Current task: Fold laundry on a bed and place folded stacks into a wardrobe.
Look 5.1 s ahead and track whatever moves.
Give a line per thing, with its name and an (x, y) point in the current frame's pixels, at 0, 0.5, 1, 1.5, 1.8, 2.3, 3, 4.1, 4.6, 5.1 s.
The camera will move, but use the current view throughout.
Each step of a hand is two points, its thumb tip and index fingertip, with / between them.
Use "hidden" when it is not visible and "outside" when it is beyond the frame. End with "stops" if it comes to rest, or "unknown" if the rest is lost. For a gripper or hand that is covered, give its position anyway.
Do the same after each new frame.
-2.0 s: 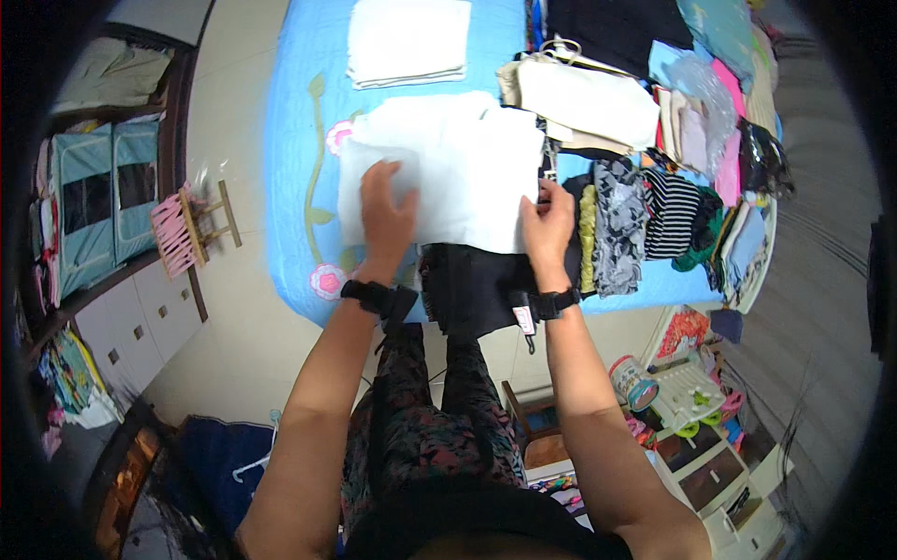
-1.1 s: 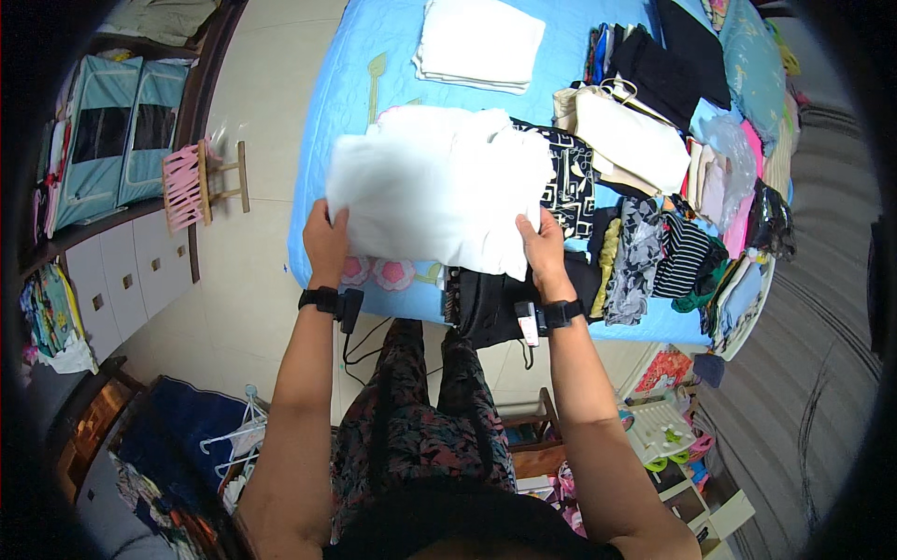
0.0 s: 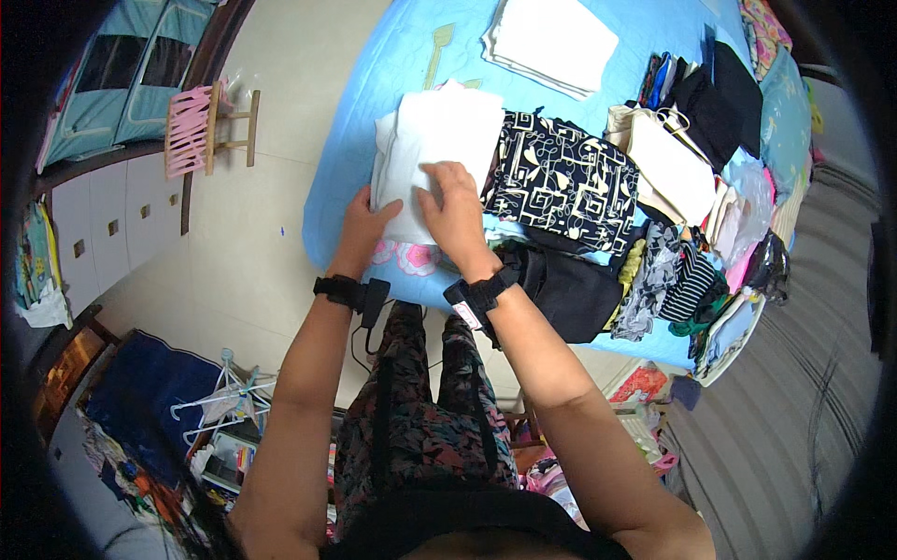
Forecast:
white folded garment: (437, 157) (432, 148) (439, 139) (437, 153) (409, 160) (427, 183) stops
stack of folded patterned clothes: (563, 182) (563, 182) (563, 182) (563, 182) (563, 182) (565, 179) (576, 176) (575, 175) (583, 178) (593, 186)
left hand: (400, 194)/(398, 180) (425, 202)/(412, 162) (440, 210)/(422, 150) (425, 221)/(420, 206) (385, 211)/(378, 198) (528, 199)/(518, 197) (505, 182)/(484, 173) (508, 182)/(483, 168) (549, 177)/(538, 173) (525, 190)/(524, 172)
right hand: (422, 194)/(429, 159) (414, 178)/(424, 121) (416, 165)/(438, 102) (432, 197)/(442, 186) (423, 235)/(432, 213) (538, 226)/(553, 170) (640, 185)/(613, 168) (624, 185)/(604, 174) (630, 190)/(610, 176) (659, 209)/(642, 189)

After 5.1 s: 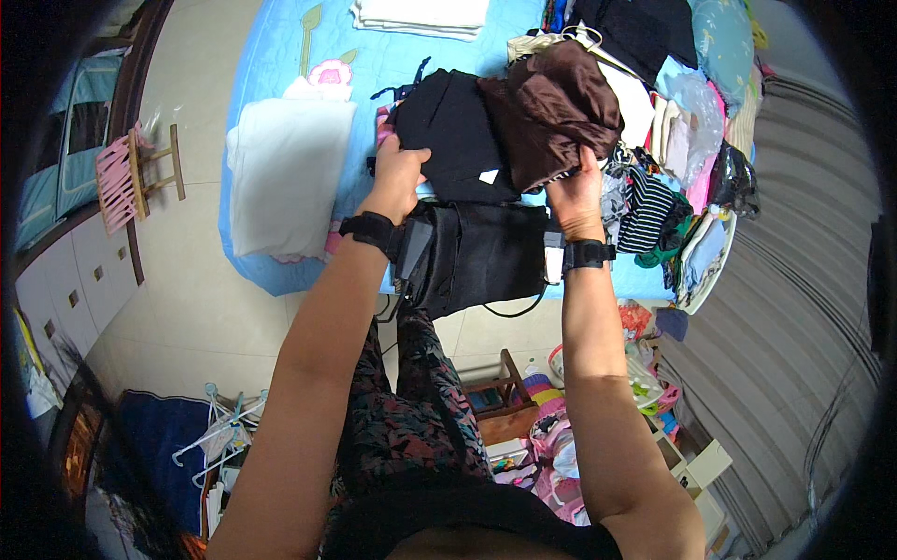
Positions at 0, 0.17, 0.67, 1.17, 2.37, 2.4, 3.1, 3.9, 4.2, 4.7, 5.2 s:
stack of folded patterned clothes: (505, 129) (504, 124) (477, 123) (472, 122) (508, 130) (507, 129) (523, 133) (555, 135) (535, 136) (530, 132) (507, 128)
small black folded garment: hidden hidden hidden hidden (455, 133) (455, 133) (473, 136) (471, 125) (359, 95) (352, 78) (352, 78)
left hand: (423, 150)/(420, 131) (467, 134)/(459, 113) (434, 139)/(420, 124) (454, 128)/(448, 127) (424, 142)/(403, 128) (436, 144)/(415, 131) (466, 152)/(444, 138) (452, 138)/(445, 125) (340, 111)/(333, 101) (450, 142)/(430, 133) (430, 136)/(420, 116)
right hand: (582, 134)/(558, 118) (544, 139)/(531, 129) (521, 133)/(526, 120) (493, 147)/(496, 128) (552, 139)/(540, 133) (552, 139)/(539, 133) (565, 145)/(554, 139) (589, 153)/(584, 140) (590, 150)/(583, 140) (572, 143)/(568, 133) (546, 139)/(551, 126)

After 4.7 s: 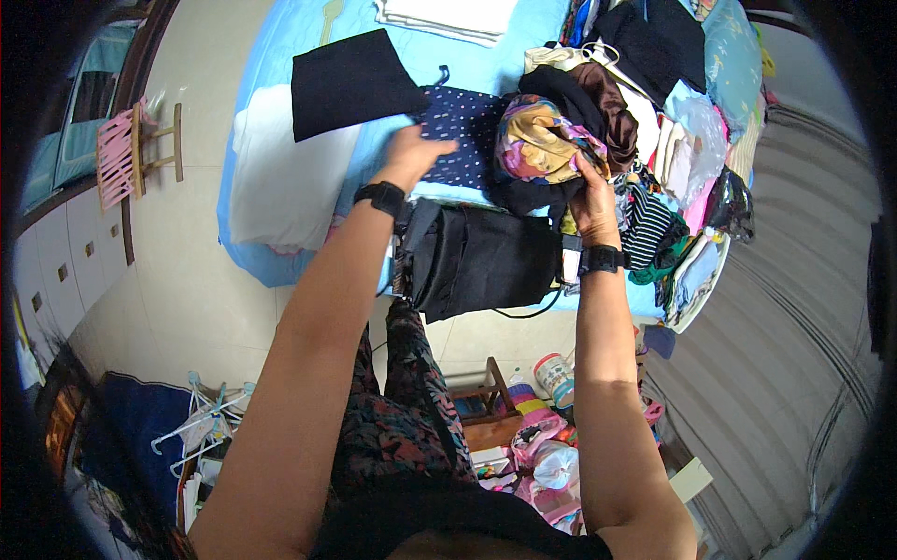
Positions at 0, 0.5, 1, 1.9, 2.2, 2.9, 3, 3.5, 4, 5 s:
stack of folded patterned clothes: (533, 137) (512, 132) (474, 126) (475, 126) (486, 120) (498, 121) (506, 120) (609, 285) (638, 467) (687, 475)
left hand: (454, 142)/(434, 131) (436, 134)/(425, 114) (413, 93)/(429, 100) (439, 127)/(423, 105) (452, 138)/(432, 104) (468, 112)/(465, 116) (469, 108)/(469, 112) (507, 280)/(494, 265) (632, 493)/(624, 480) (694, 466)/(701, 458)
right hand: (577, 151)/(573, 140) (552, 144)/(556, 132) (463, 141)/(483, 117) (513, 142)/(555, 139) (534, 135)/(543, 131) (547, 129)/(527, 133) (556, 133)/(539, 131) (678, 332)/(651, 290) (645, 481)/(629, 452) (677, 492)/(679, 482)

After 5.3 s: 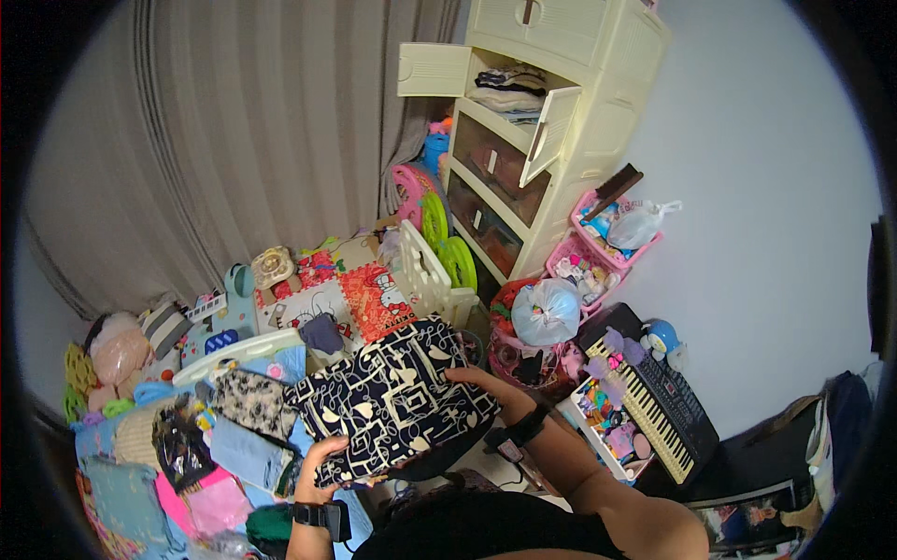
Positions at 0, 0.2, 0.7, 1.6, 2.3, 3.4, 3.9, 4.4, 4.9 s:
stack of folded patterned clothes: (392, 399) (381, 333) (381, 177) (410, 163) (403, 130) stops
left hand: (335, 439)/(349, 442) (331, 387)/(333, 369) (341, 186)/(348, 192) (412, 174)/(414, 149) (379, 114)/(380, 110) (407, 130)/(408, 111) (390, 128)/(393, 117) (396, 126)/(393, 123) (397, 138)/(402, 110)
right hand: (448, 369)/(430, 376) (446, 322)/(430, 307) (427, 184)/(421, 172) (416, 176)/(417, 170) (400, 130)/(397, 126) (404, 137)/(399, 134) (398, 124)/(397, 119) (405, 135)/(405, 129) (402, 131)/(403, 125)

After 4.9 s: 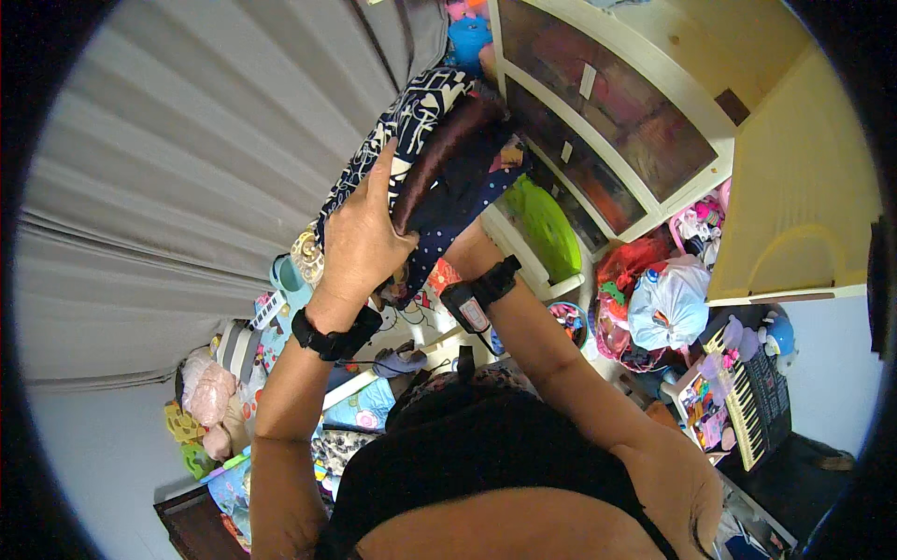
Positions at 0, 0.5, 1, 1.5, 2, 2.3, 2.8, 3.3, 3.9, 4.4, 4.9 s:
stack of folded patterned clothes: (423, 175) (422, 182) (434, 190) (389, 211) (382, 202) (408, 257) (396, 260) (392, 228) (395, 228) (406, 218) (421, 198)
left hand: (410, 227)/(385, 137) (377, 215)/(378, 145) (410, 228)/(414, 159) (315, 196)/(321, 186) (320, 207)/(329, 181) (365, 248)/(378, 244) (341, 233)/(328, 181) (337, 186)/(350, 176) (348, 196)/(342, 162) (390, 246)/(397, 174) (409, 242)/(429, 183)
right hand: (413, 192)/(409, 157) (404, 210)/(406, 165) (436, 205)/(428, 180) (448, 230)/(445, 203) (441, 244)/(435, 227) (438, 262)/(432, 244) (421, 255)/(411, 233) (401, 237)/(383, 210) (407, 224)/(385, 194) (414, 214)/(393, 188) (403, 219)/(415, 176)

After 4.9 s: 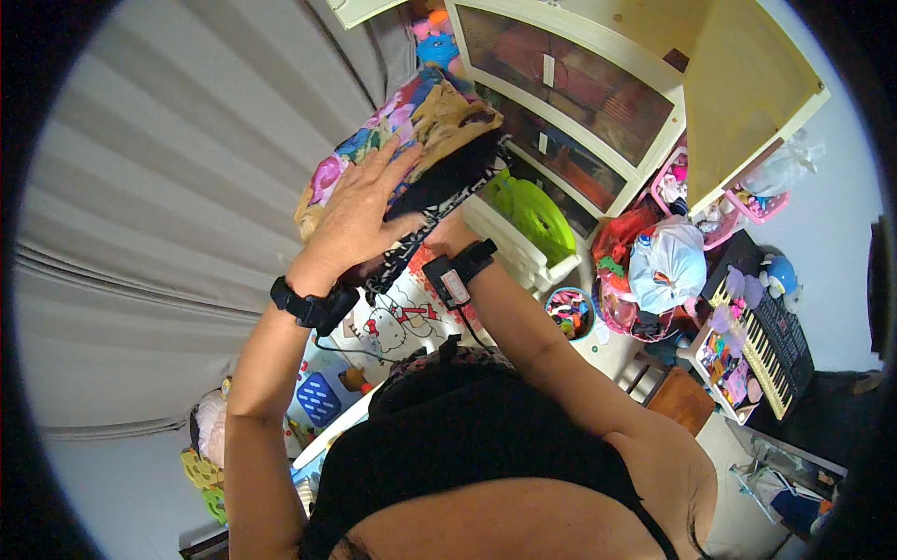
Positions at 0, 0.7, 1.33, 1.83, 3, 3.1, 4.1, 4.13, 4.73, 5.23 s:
stack of folded patterned clothes: (406, 168) (458, 171) (514, 145) (521, 148) (436, 68) (425, 52) (424, 27) (424, 27) outside outside
left hand: (401, 199)/(410, 146) (387, 190)/(373, 161) (363, 272)/(352, 265) (376, 267)/(363, 258) (389, 90)/(399, 85) (381, 71)/(392, 68) (387, 47)/(395, 46) (389, 48)/(397, 47) outside outside
right hand: (394, 194)/(399, 157) (469, 172)/(460, 159) (538, 146)/(522, 141) (544, 157)/(528, 153) unknown

